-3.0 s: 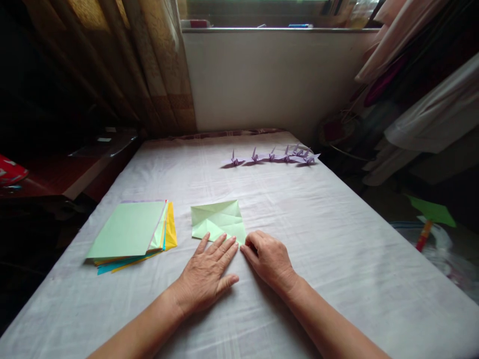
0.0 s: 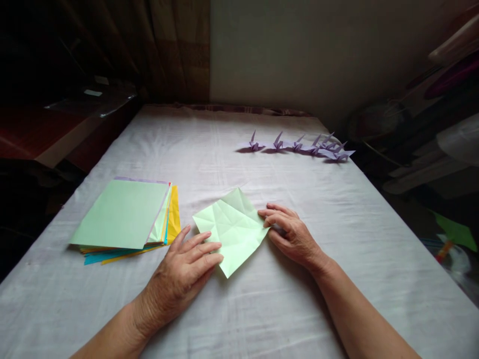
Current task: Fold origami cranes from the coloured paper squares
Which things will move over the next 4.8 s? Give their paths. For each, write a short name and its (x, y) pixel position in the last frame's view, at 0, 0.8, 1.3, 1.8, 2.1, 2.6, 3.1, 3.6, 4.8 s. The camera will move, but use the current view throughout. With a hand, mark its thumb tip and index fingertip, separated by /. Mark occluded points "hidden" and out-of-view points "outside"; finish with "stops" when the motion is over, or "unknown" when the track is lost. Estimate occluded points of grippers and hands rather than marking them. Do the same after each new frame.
left hand: (207, 264)/(220, 260) (211, 269)/(214, 271) (208, 266)/(213, 265) (208, 269)/(218, 261) (208, 267)/(217, 261) (208, 267)/(217, 261) (207, 266)/(216, 262) (206, 266)/(217, 262) (183, 282)/(198, 274)
right hand: (274, 232)/(265, 231) (261, 238)/(256, 239) (246, 221)/(251, 226) (244, 220)/(250, 225) (244, 220)/(248, 225) (243, 219)/(246, 217) (243, 219)/(245, 222) (245, 220)/(238, 217) (254, 220)/(252, 209)

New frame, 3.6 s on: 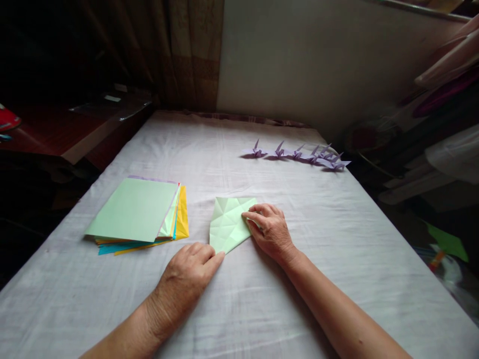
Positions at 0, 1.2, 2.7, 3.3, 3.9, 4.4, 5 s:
creased light green paper square: (231, 221) (231, 224) (237, 219) (235, 222) (239, 215) stops
left hand: (213, 260)/(222, 258) (192, 273)/(204, 268) (235, 254)/(230, 233) (235, 267)/(236, 235) (221, 247)/(223, 229) (216, 235)/(217, 237) (213, 232)/(213, 230)
right hand: (249, 220)/(242, 217) (257, 221)/(254, 211) (262, 221)/(258, 208) (269, 230)/(264, 234) (261, 237)/(250, 230) (258, 239)/(255, 243) (261, 226)/(263, 234)

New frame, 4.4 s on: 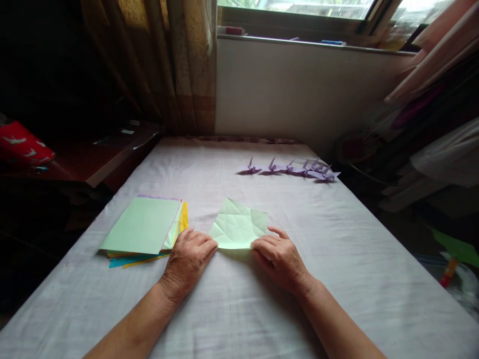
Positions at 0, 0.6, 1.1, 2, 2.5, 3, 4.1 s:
left hand: (216, 246)/(217, 248) (213, 243)/(214, 241) (248, 291)/(248, 255) (248, 293)/(243, 250) stops
right hand: (254, 248)/(252, 252) (257, 236)/(260, 244) (257, 239)/(261, 248) (255, 235)/(254, 239) (255, 234)/(256, 239) (255, 233)/(256, 238) (251, 240)/(257, 234)

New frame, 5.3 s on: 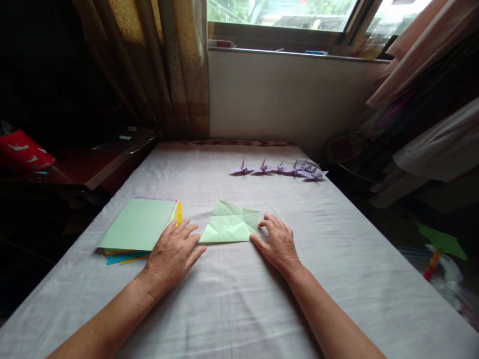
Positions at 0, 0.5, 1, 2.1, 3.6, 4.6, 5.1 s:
creased light green paper square: (228, 223) (231, 223) (235, 222) (238, 224) (233, 222) (237, 218) (235, 227)
left hand: (205, 245)/(203, 235) (211, 224)/(213, 214) (205, 227)/(216, 224) (219, 235)/(223, 236) (228, 228)/(227, 219) (246, 267)/(250, 243) (243, 266)/(250, 255)
right hand: (254, 234)/(259, 227) (248, 239)/(250, 221) (264, 231)/(253, 234) (255, 237)/(249, 246) (259, 241)/(259, 245) (255, 243)/(256, 249) (258, 256)/(261, 264)

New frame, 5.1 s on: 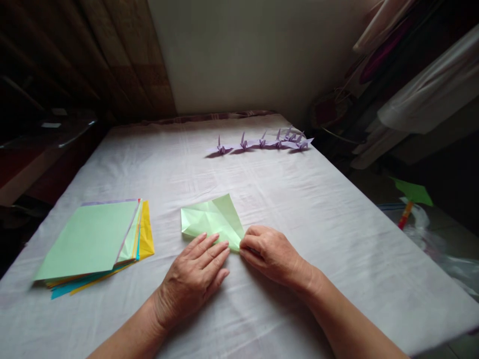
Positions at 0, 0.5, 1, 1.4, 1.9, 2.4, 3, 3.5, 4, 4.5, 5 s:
left hand: (225, 268)/(232, 253) (222, 268)/(228, 252) (221, 269)/(228, 249) (222, 267)/(228, 249) (222, 268)/(228, 249) (222, 268)/(229, 249) (222, 268)/(228, 249) (222, 267)/(229, 250) (222, 269)/(231, 251) (195, 269)/(203, 245) (191, 243)/(188, 228)
right hand: (243, 249)/(246, 257) (242, 248)/(243, 251) (243, 246)/(244, 252) (243, 245)/(244, 251) (245, 245)/(243, 249) (245, 261)/(236, 250) (238, 265)/(233, 251) (259, 264)/(252, 249) (250, 267)/(244, 255) stops

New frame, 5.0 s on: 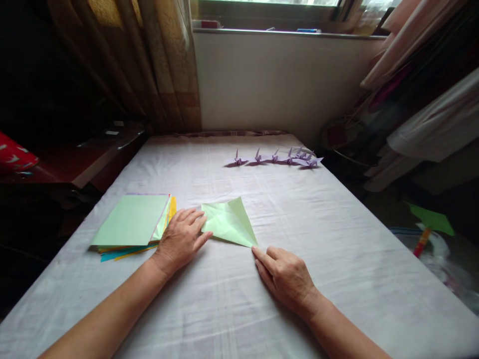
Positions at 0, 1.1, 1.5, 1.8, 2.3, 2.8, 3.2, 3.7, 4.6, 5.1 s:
creased light green paper square: (227, 220) (217, 249) (215, 247) (215, 241) (212, 252) (216, 242) stops
left hand: (209, 232)/(207, 221) (194, 268)/(204, 262) (193, 267)/(198, 262) (193, 238)/(192, 237) (196, 283)/(196, 271) (195, 254)/(193, 263) (207, 254)/(216, 238) (224, 275)/(227, 246) (207, 246)/(214, 238) (204, 252)/(212, 237)
right hand: (260, 259)/(253, 250) (255, 278)/(235, 255) (241, 263)/(235, 260) (237, 236)/(239, 246) (246, 263)/(233, 256) (239, 248)/(235, 252) (238, 241)/(240, 250) (238, 240)/(231, 227) (228, 249)/(219, 236) (239, 269)/(225, 256)

